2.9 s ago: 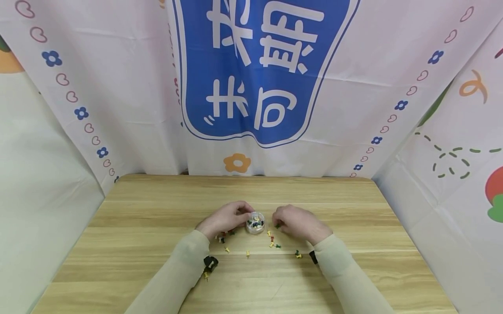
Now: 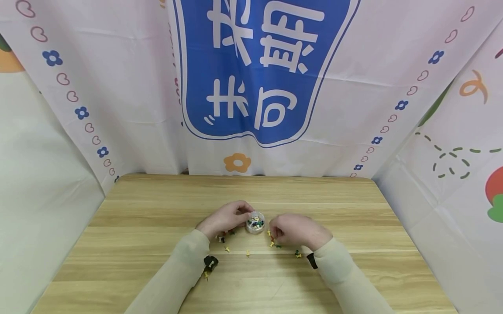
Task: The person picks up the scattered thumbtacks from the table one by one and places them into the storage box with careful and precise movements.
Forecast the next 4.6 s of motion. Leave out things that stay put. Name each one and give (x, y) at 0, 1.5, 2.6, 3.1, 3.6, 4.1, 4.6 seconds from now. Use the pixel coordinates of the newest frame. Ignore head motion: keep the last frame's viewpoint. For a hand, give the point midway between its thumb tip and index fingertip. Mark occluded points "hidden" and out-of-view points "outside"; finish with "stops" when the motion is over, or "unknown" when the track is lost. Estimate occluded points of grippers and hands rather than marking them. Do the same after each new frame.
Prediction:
yellow thumbtack: (273, 243) (273, 243) (273, 243) (273, 243) (280, 243) (291, 245) (297, 249)
right hand: (272, 239) (269, 231) (260, 223) (268, 233) (267, 236) (269, 232) (258, 224)

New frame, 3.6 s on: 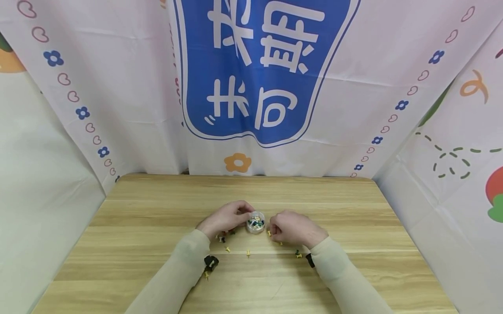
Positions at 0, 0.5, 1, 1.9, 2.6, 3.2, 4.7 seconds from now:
yellow thumbtack: (281, 243) (291, 245) (297, 249) stops
right hand: (268, 236) (270, 232) (258, 223) (261, 224) (262, 233) (268, 230) (268, 222)

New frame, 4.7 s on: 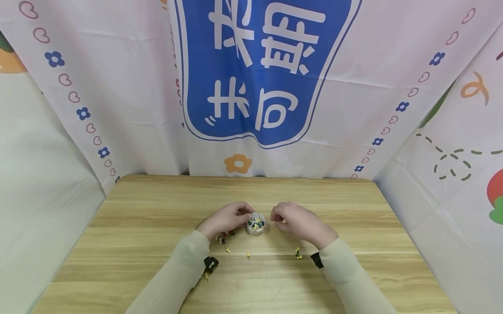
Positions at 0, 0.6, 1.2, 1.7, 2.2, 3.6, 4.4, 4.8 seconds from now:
yellow thumbtack: (298, 249) (298, 249) (298, 249) (289, 243) (275, 228) hidden hidden hidden
right hand: (268, 223) (286, 236) (293, 247) (285, 241) (270, 228) (265, 227) (286, 247) (289, 251)

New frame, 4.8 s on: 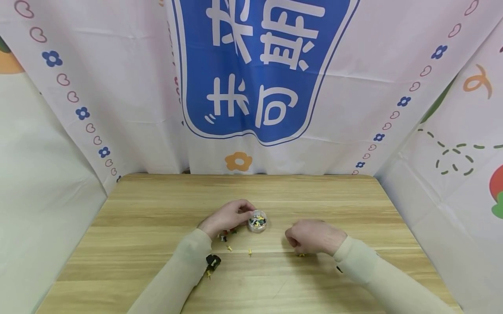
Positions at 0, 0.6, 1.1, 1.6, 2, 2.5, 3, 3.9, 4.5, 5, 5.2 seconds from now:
yellow thumbtack: (302, 255) (302, 255) (302, 255) (302, 255) (302, 255) (302, 255) (302, 255) (295, 245) (291, 240) (281, 226) (276, 221)
right hand: (291, 248) (294, 247) (290, 243) (279, 233) (265, 223) (255, 218) (263, 220) (292, 242) (288, 237) (278, 224) (272, 219)

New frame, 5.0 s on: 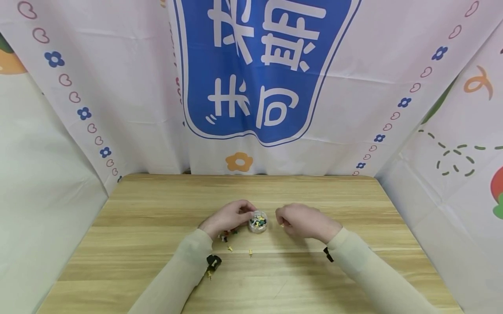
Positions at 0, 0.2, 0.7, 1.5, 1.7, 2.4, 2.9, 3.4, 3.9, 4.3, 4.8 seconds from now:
yellow thumbtack: (282, 226) (277, 221) (265, 214) hidden hidden hidden hidden hidden hidden hidden hidden
left hand: (249, 213) (249, 213) (249, 213) (250, 213) (250, 212) (235, 207) (228, 212) (223, 217) (218, 216) stops
right hand: (278, 225) (273, 220) (259, 215) (257, 208) (255, 213) stops

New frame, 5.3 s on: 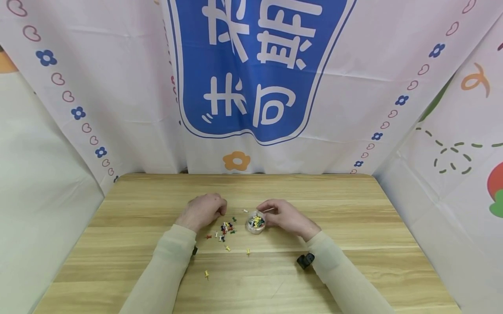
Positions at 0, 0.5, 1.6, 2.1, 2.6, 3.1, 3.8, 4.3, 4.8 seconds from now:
left hand: (213, 214) (213, 215) (212, 212) (227, 206) (246, 216) (252, 219) (233, 212) (228, 220) (229, 221)

